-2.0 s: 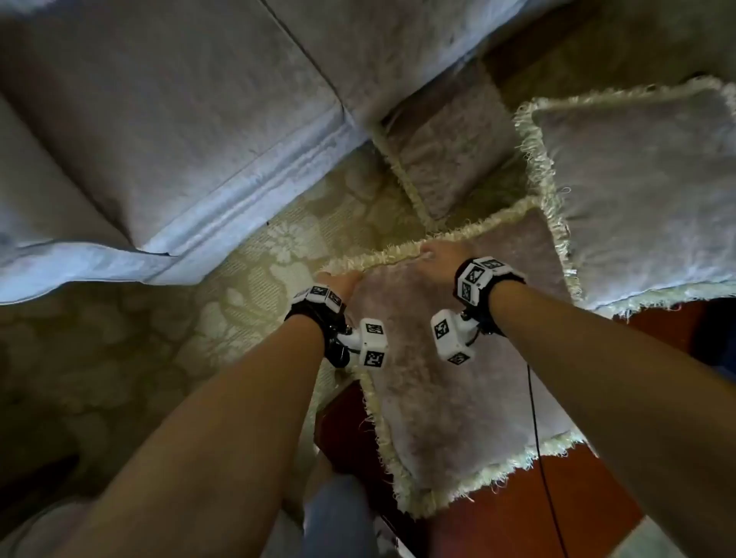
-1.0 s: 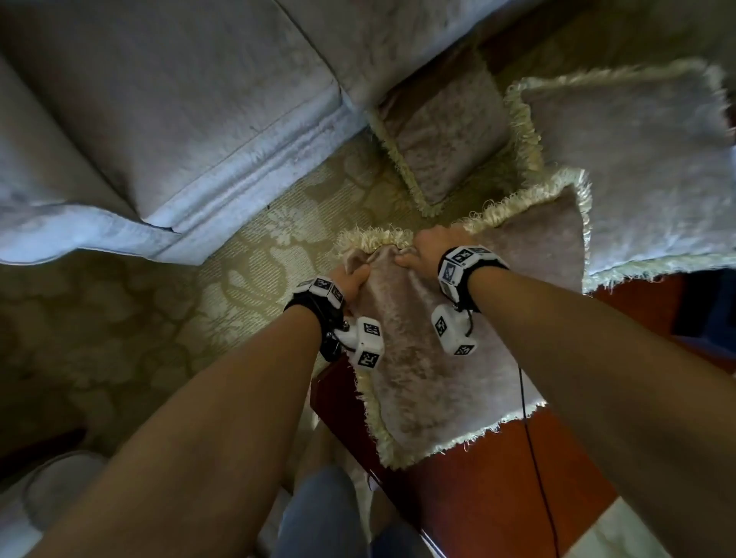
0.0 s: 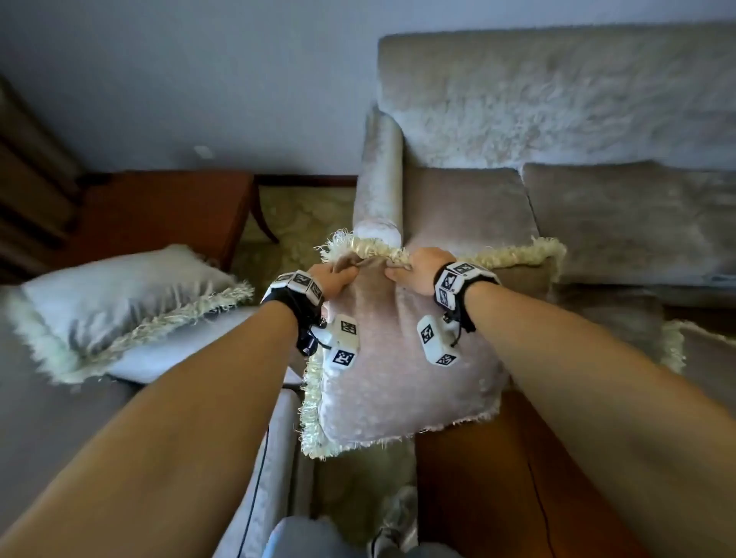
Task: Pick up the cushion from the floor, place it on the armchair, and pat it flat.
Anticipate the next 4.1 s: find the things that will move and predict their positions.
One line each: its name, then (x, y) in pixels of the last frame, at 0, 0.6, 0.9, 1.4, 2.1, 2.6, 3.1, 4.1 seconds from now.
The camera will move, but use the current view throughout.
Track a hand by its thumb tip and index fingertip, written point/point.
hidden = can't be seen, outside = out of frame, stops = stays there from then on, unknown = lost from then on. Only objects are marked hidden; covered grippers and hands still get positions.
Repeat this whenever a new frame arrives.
mauve velvet fringed cushion: (414, 345) (165, 423) (43, 513) (1, 548) (6, 542) outside outside (27, 515)
left hand: (357, 271)/(340, 278) outside/(6, 417) outside outside outside outside outside outside
right hand: (382, 273)/(415, 285) (30, 385)/(90, 376) outside outside outside outside outside (28, 480)/(19, 456)

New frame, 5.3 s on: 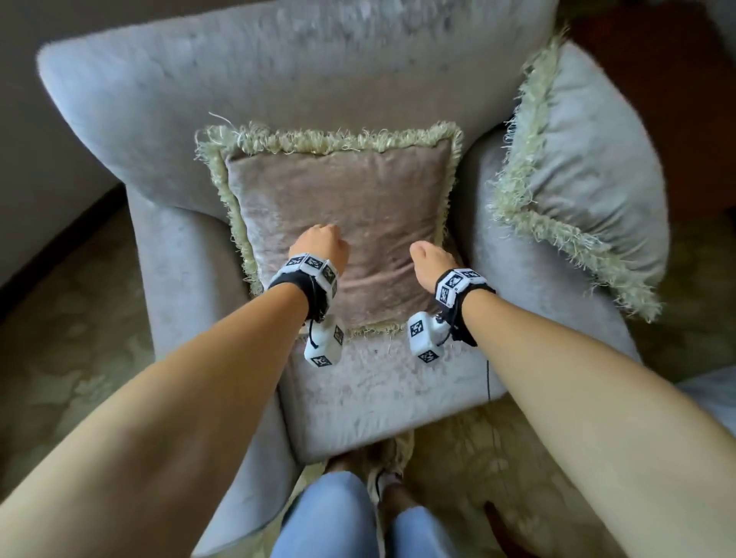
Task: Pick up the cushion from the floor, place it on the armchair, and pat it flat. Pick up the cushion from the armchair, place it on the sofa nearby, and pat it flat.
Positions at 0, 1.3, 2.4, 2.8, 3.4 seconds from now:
pale beige velvet fringed cushion: (592, 173) (592, 173) (592, 173) (589, 170) (650, 174)
left hand: (338, 238)/(338, 241) (647, 162)/(601, 183) (611, 137)/(538, 133) (631, 128)/(546, 154) (696, 114)/(637, 137)
right hand: (420, 245)/(414, 256) outside/(720, 257) (663, 244)/(679, 250) (639, 211)/(582, 247) (735, 224)/(709, 224)

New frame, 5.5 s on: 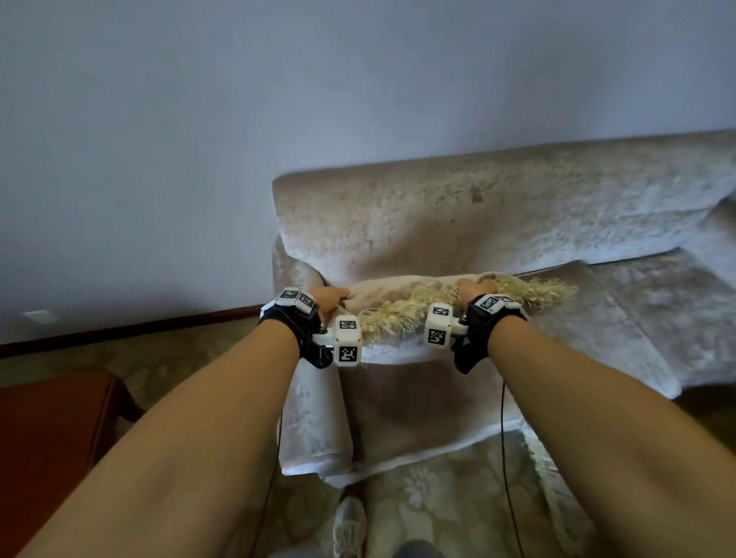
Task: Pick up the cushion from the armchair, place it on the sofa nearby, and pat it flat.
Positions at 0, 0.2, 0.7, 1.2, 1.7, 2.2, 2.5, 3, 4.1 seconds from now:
pale beige velvet fringed cushion: (408, 313) (411, 297) (421, 275) (428, 261) (418, 243) (420, 237) (417, 253) stops
taupe mottled velvet fringed cushion: (563, 489) (563, 489) hidden hidden hidden (428, 288) hidden hidden hidden
left hand: (351, 293)/(345, 302) (368, 277)/(356, 291) unknown

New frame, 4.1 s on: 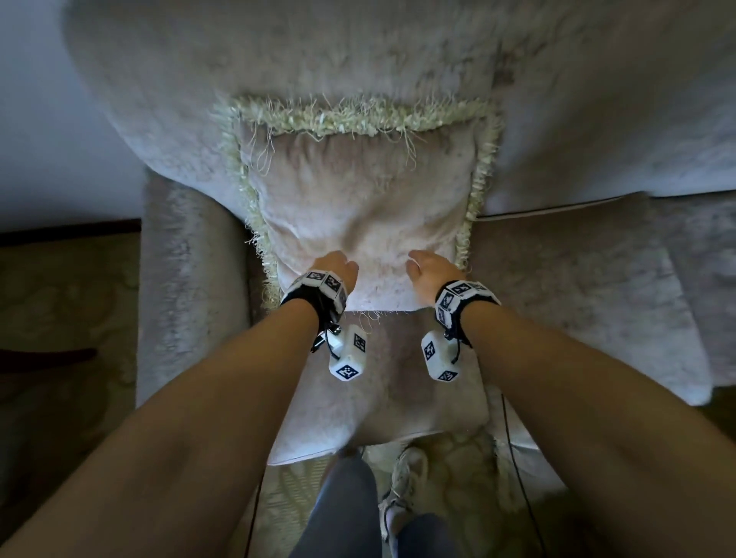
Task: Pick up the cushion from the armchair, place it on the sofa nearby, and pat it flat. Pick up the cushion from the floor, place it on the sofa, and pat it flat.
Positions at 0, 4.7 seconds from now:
left hand: (348, 263)/(342, 260) (719, 517)/(709, 480)
right hand: (409, 259)/(409, 250) outside

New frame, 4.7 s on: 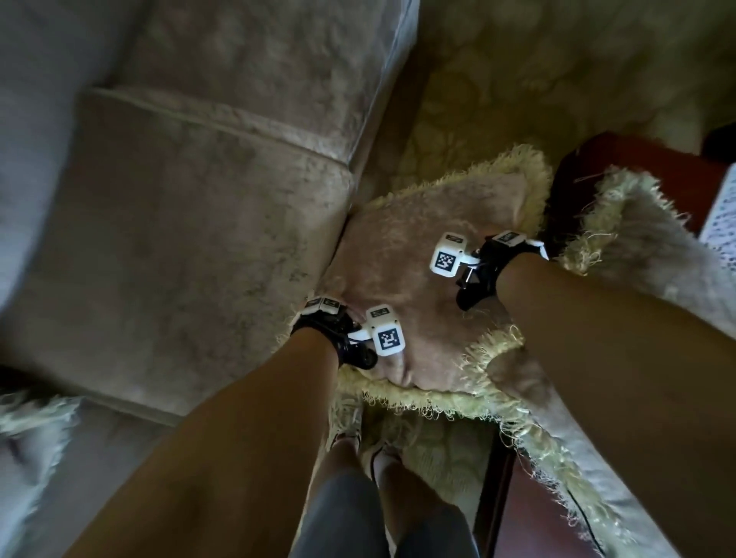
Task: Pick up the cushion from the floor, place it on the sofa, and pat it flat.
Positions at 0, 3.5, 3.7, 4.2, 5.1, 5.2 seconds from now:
left hand: (365, 325)/(350, 290) outside outside outside outside outside
right hand: (479, 235)/(484, 241) outside outside outside outside outside

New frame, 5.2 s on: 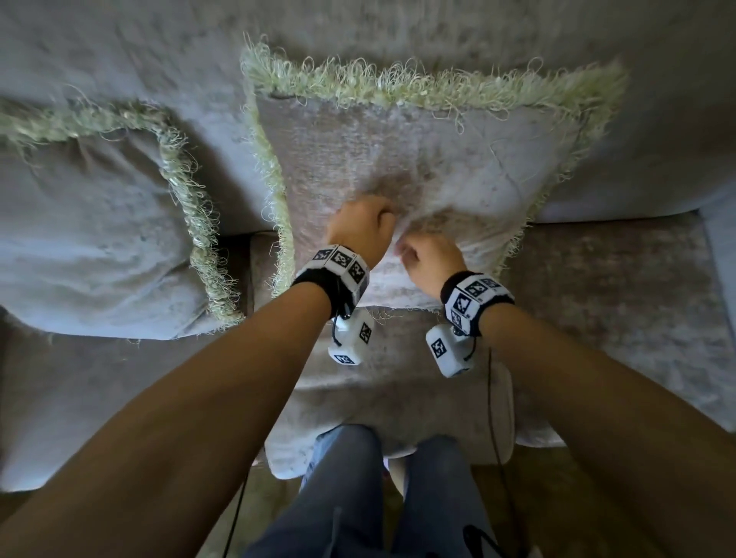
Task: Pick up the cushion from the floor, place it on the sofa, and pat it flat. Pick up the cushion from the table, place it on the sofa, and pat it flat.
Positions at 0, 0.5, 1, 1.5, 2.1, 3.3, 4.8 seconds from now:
left hand: (384, 214)/(390, 226) (365, 232)/(373, 240) (368, 161)/(370, 170) (432, 182)/(433, 192) (547, 203)/(541, 215) outside outside
right hand: (406, 248)/(398, 255) (442, 246)/(446, 263) (473, 190)/(469, 190) (514, 188)/(496, 196) (604, 239)/(587, 270) outside outside

